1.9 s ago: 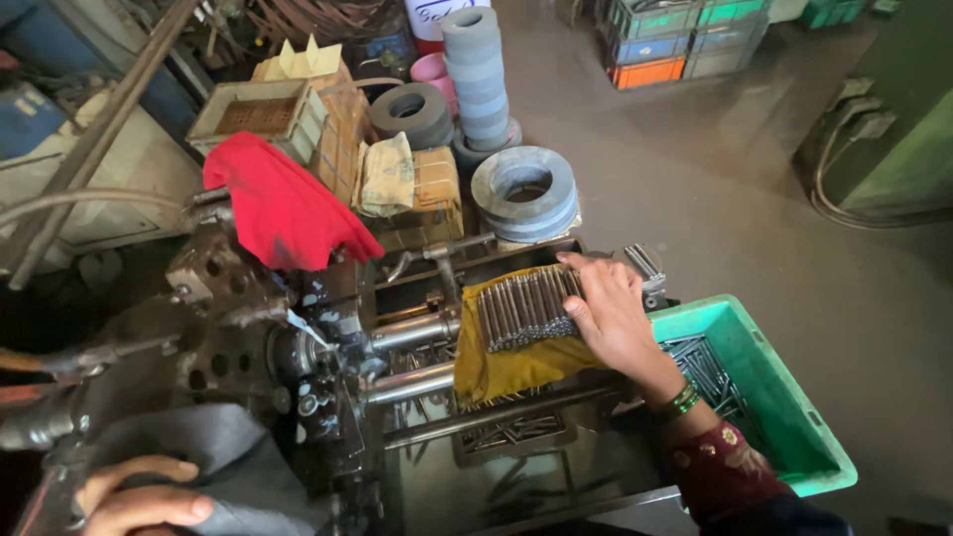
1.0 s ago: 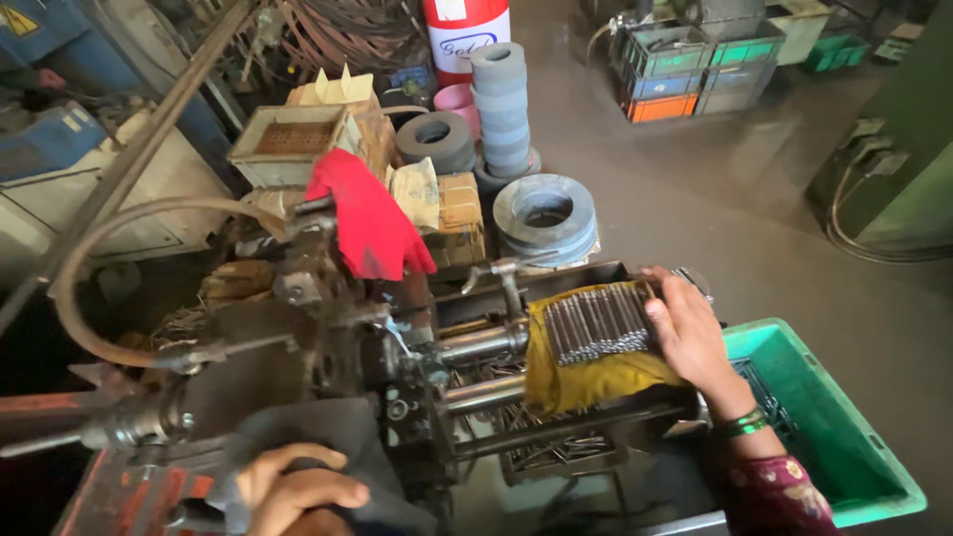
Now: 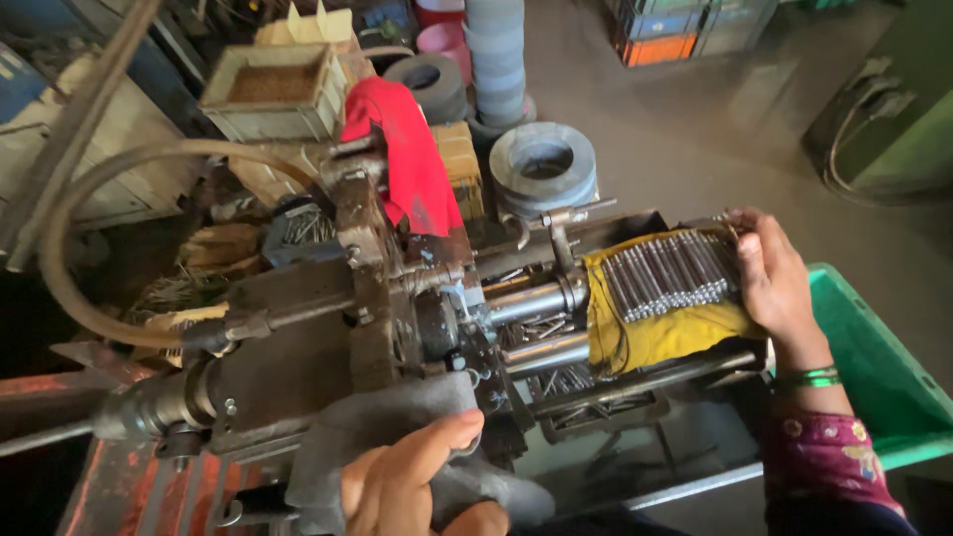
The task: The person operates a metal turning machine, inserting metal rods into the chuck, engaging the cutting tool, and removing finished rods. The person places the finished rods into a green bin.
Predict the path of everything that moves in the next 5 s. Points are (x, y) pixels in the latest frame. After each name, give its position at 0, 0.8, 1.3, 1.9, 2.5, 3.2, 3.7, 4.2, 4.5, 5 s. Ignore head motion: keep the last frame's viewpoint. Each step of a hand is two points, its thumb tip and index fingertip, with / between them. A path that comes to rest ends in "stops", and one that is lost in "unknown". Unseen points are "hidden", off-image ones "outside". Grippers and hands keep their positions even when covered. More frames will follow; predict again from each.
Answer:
short steel rod: hidden hidden hidden hidden (724, 262) (509, 319) (499, 325) (486, 329) (467, 330) (465, 330)
left hand: (483, 516)/(460, 520) (505, 509)/(503, 517) (503, 503)/(501, 514) (503, 508)/(501, 519) outside (513, 529)/(493, 521) (511, 513)/(495, 510) (509, 521)/(492, 509) (503, 530)/(487, 521) (502, 509)/(487, 510)
right hand: (745, 236)/(737, 216) (752, 234)/(749, 224) (754, 232)/(745, 220) (759, 235)/(756, 228) (726, 272)/(737, 252) (523, 330)/(524, 288) (516, 333)/(516, 326) (504, 334)/(502, 328) (476, 324)/(491, 334) (471, 328)/(476, 330)

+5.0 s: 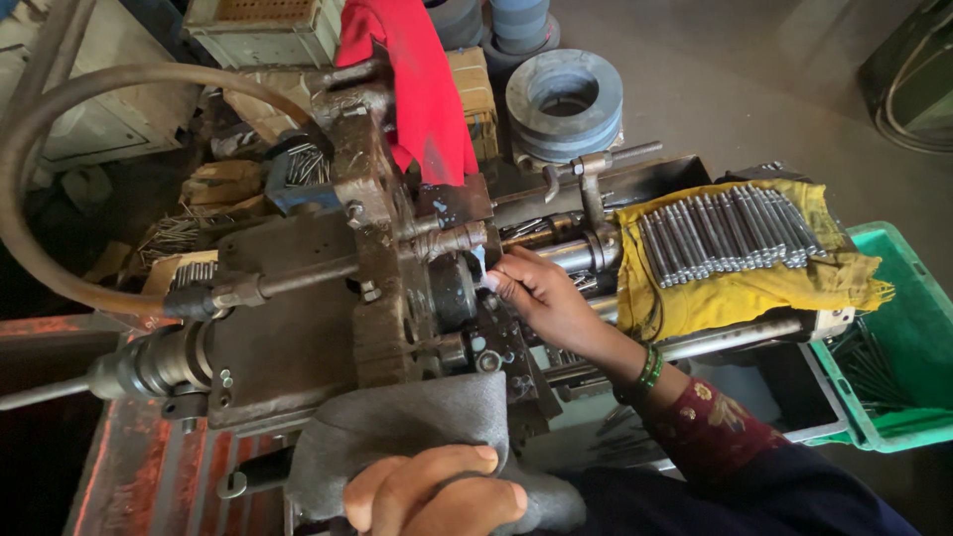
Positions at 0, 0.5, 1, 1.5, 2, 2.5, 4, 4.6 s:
short steel rod: (481, 284) (499, 277) (489, 280) (531, 258) (508, 277) (497, 282) hidden hidden
left hand: (524, 499)/(506, 494) (519, 516)/(501, 499) (519, 513)/(495, 490) (508, 516)/(495, 500) (503, 509)/(491, 488) (495, 506)/(491, 503) outside (573, 480)/(575, 400)
right hand: (488, 282)/(493, 285) (513, 276)/(523, 286) (500, 279)/(515, 287) (561, 264)/(556, 252) (543, 267)/(537, 254) (526, 284)/(516, 252) (544, 303)/(507, 246) (532, 305)/(498, 246)

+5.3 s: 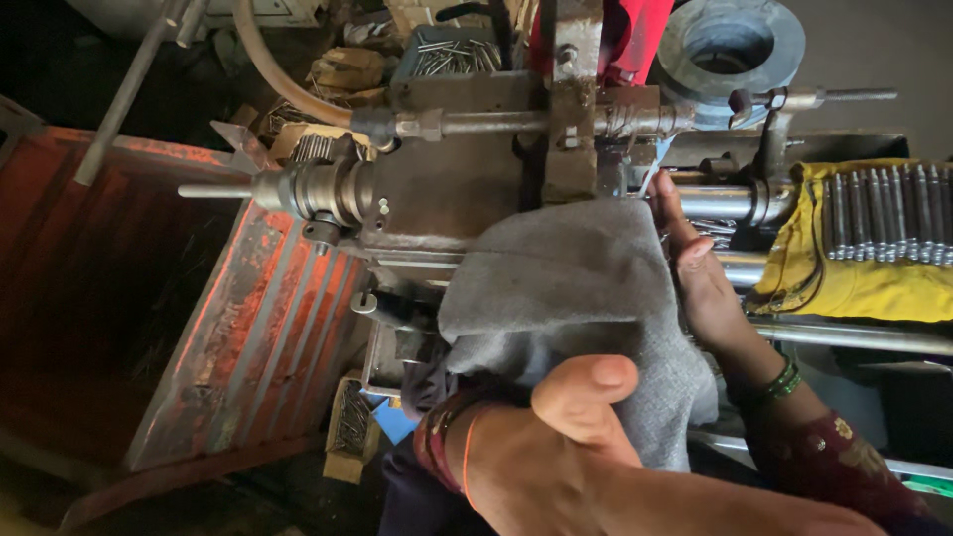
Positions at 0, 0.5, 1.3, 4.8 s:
left hand: (718, 361)/(654, 356) outside/(817, 477) (639, 422)/(651, 414) unknown
right hand: (702, 243)/(669, 177) (703, 253)/(667, 183) (682, 263)/(660, 190) outside

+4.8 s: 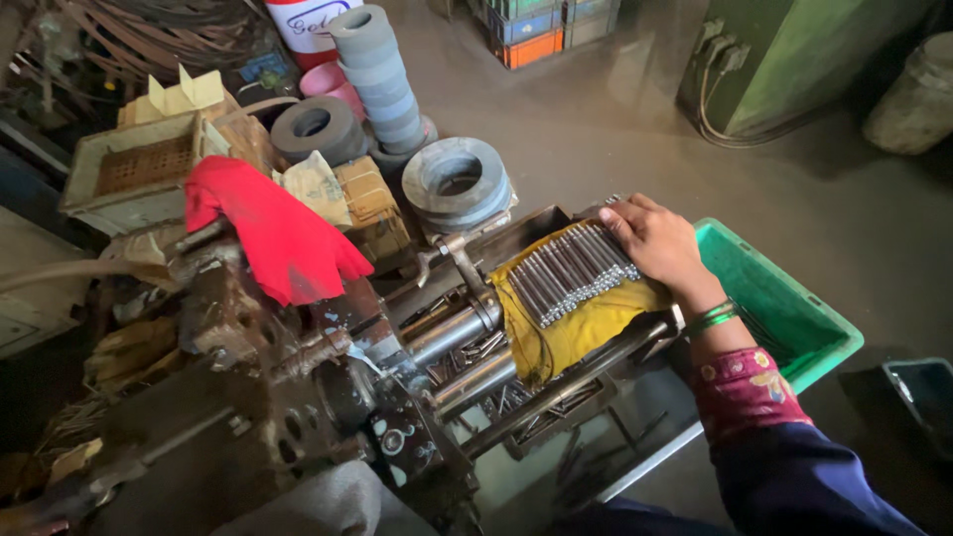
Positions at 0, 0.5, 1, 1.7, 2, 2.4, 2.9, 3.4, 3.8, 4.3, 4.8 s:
short steel rod: hidden (617, 211) (446, 329) (439, 353) (436, 360) (436, 359) (434, 359) (435, 359) (435, 359) (437, 351) (456, 340)
right hand: (608, 214)/(610, 210) (632, 211)/(633, 203) (477, 328)/(465, 323) (457, 356)/(445, 345) (460, 357)/(446, 350) (460, 359)/(446, 352) (460, 359)/(445, 353) (460, 360)/(446, 354) (459, 360)/(444, 352) (456, 354)/(441, 343) (453, 354)/(454, 339)

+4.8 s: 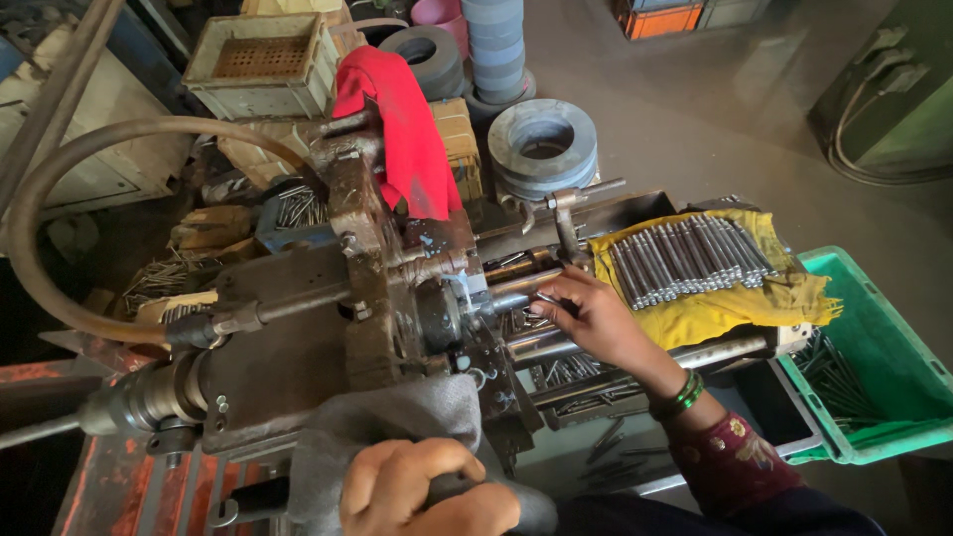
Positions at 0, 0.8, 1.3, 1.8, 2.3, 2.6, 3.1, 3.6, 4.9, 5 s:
short steel rod: (541, 298) (471, 311) (466, 310) (480, 307) (507, 315) (490, 306) (481, 308) hidden hidden hidden
left hand: (512, 511)/(488, 523) (505, 522)/(485, 534) (512, 520)/(496, 529) (497, 518)/(492, 526) (494, 527)/(494, 529) (492, 526)/(488, 524) (493, 522)/(481, 532) (489, 497)/(477, 518) (502, 508)/(487, 526) (502, 507)/(488, 526)
right hand: (535, 311)/(538, 296) (478, 305)/(491, 310) (473, 304)/(486, 313) (490, 302)/(499, 311) (536, 290)/(521, 287) (522, 295)/(509, 288) (518, 319)/(494, 290) (515, 344)/(480, 298) (517, 344)/(482, 295) unknown

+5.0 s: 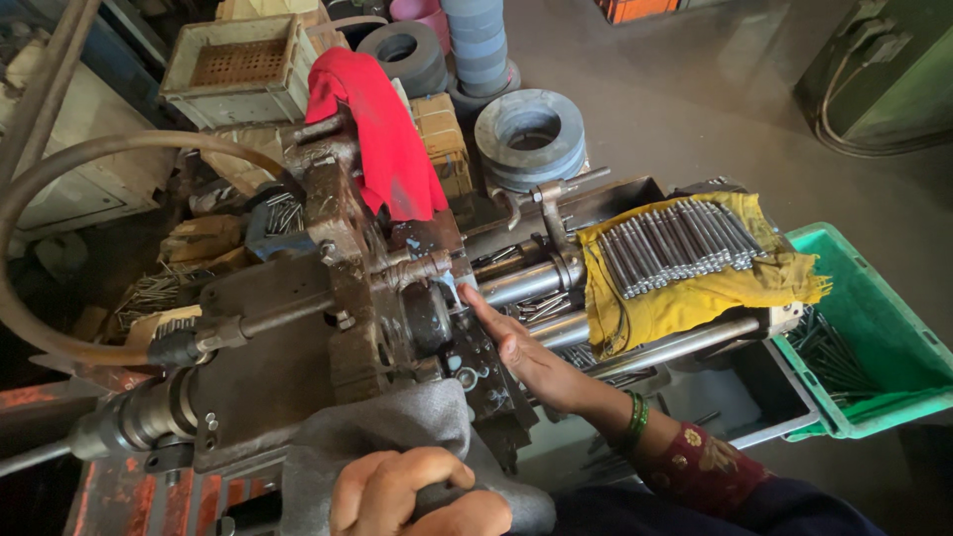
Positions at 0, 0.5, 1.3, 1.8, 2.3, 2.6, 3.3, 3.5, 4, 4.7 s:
left hand: (495, 510)/(482, 529) (495, 510)/(482, 529) (504, 510)/(480, 527) (501, 507)/(480, 528) (505, 519)/(481, 533) (506, 518)/(480, 534) (504, 509)/(482, 527) (506, 516)/(481, 531) (517, 517)/(484, 532) (515, 518)/(482, 533)

